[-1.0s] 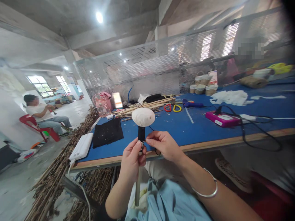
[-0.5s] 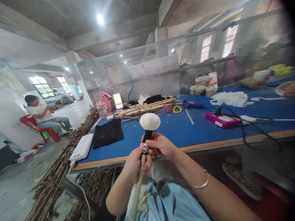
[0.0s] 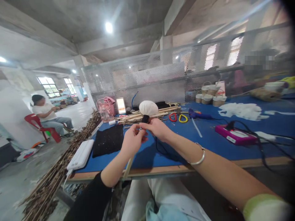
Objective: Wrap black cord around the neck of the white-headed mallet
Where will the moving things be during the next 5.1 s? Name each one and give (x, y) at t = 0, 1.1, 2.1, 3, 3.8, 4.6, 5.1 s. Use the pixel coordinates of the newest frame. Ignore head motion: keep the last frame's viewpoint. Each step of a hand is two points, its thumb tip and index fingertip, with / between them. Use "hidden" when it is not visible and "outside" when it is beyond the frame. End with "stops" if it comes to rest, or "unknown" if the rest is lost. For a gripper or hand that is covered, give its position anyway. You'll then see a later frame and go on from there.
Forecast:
white-headed wooden mallet: (144, 123) (145, 118) (145, 119) (145, 124) (145, 124) (147, 125) (145, 132)
black cord: (158, 146) (149, 119) (146, 122) (148, 126) (148, 127) (146, 128) (145, 136)
left hand: (147, 129)/(145, 129) (146, 118)/(148, 122) (145, 121)/(146, 126) (146, 126)/(144, 131) (145, 126)/(144, 129) (149, 131)/(146, 130) (145, 134)/(147, 139)
right hand: (139, 124)/(144, 128) (150, 119)/(149, 122) (148, 123)/(146, 126) (151, 127)/(148, 128) (149, 127)/(149, 131) (145, 125)/(146, 128) (144, 133)/(145, 135)

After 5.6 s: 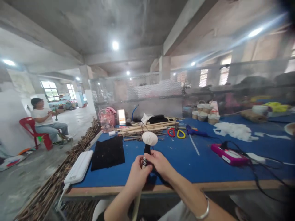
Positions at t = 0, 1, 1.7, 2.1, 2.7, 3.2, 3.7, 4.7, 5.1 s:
white-headed wooden mallet: (147, 153) (148, 159) (112, 155) (75, 152) (141, 155) (140, 157) (141, 157) (148, 166) (147, 160)
black cord: (146, 161) (146, 166) (131, 159) (138, 158) (152, 184) (153, 184) (155, 186) (158, 192) (158, 195)
right hand: (143, 154)/(146, 158) (145, 160)/(145, 161) (148, 160)/(148, 162) (162, 152)/(160, 153) (143, 157)/(139, 159) (149, 158)/(146, 163) (145, 160)/(145, 164) (149, 167)/(149, 173) (147, 163)/(144, 163)

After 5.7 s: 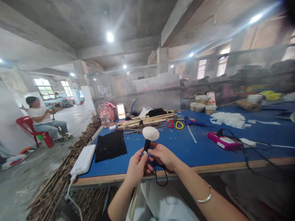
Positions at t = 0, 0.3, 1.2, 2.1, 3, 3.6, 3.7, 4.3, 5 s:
white-headed wooden mallet: (147, 148) (150, 148) (147, 146) (149, 148) (145, 146) (152, 152) (152, 152) (133, 156) (99, 164)
black cord: (160, 176) (161, 173) (160, 171) (160, 173) (158, 171) (160, 174) (160, 174) (137, 162) (156, 159)
left hand: (150, 153)/(149, 150) (149, 150)/(154, 158) (151, 153)/(145, 150) (148, 154)/(149, 155) (147, 153)/(143, 151) (149, 155)/(150, 156) (150, 154)/(146, 150) unknown
right hand: (148, 150)/(146, 148) (148, 148)/(149, 147) (153, 151)/(154, 156) (151, 151)/(148, 149) (148, 151)/(152, 156) (150, 155)/(149, 152) (148, 156)/(147, 154) (181, 124)/(176, 126) (162, 120)/(162, 125)

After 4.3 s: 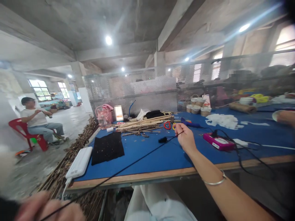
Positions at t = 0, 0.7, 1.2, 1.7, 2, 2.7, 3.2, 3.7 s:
white-headed wooden mallet: (129, 156) (95, 165) (91, 178) (107, 177) (113, 166) (103, 173) (93, 188) (78, 190)
black cord: (134, 163) (153, 160) (151, 173) (157, 165) (149, 175) (145, 183) (147, 184) (150, 179)
right hand: (176, 124)/(172, 126) (159, 121)/(159, 125) (161, 150)/(148, 146) (168, 134)/(165, 133) (157, 161)/(153, 165) (183, 191)/(168, 188) (169, 176)/(168, 173) (182, 170)/(178, 166)

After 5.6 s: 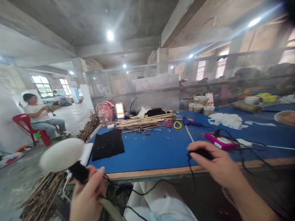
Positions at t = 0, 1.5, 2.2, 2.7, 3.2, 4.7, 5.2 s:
white-headed wooden mallet: (80, 173) (93, 174) (82, 177) (78, 175) (74, 174) (58, 188) (76, 181)
black cord: (161, 181) (135, 175) (137, 181) (149, 168) (157, 168) (145, 160) (156, 197)
left hand: (109, 166)/(101, 176) (116, 170)/(105, 181) (106, 171)/(96, 181) unknown
right hand: (191, 155)/(190, 152) (155, 169)/(157, 164) (176, 164)/(178, 162) (195, 147)/(193, 147) (197, 148)/(198, 145) (201, 137)/(196, 140) unknown

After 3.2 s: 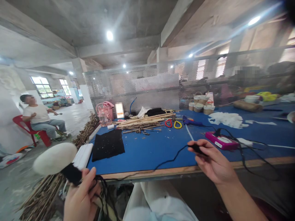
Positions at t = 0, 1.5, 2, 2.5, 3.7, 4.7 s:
white-headed wooden mallet: (73, 175) (58, 189) (75, 182) (125, 154) (140, 142) (135, 142)
black cord: (157, 168) (145, 160) (156, 197) (136, 165) (183, 161) (183, 159)
left hand: (100, 169)/(94, 172) (86, 180)/(80, 186) (102, 177)/(93, 178) (135, 155)/(133, 160) (148, 143)/(143, 149) (140, 147)/(135, 147)
right hand: (197, 147)/(198, 145) (201, 137)/(196, 140) unknown

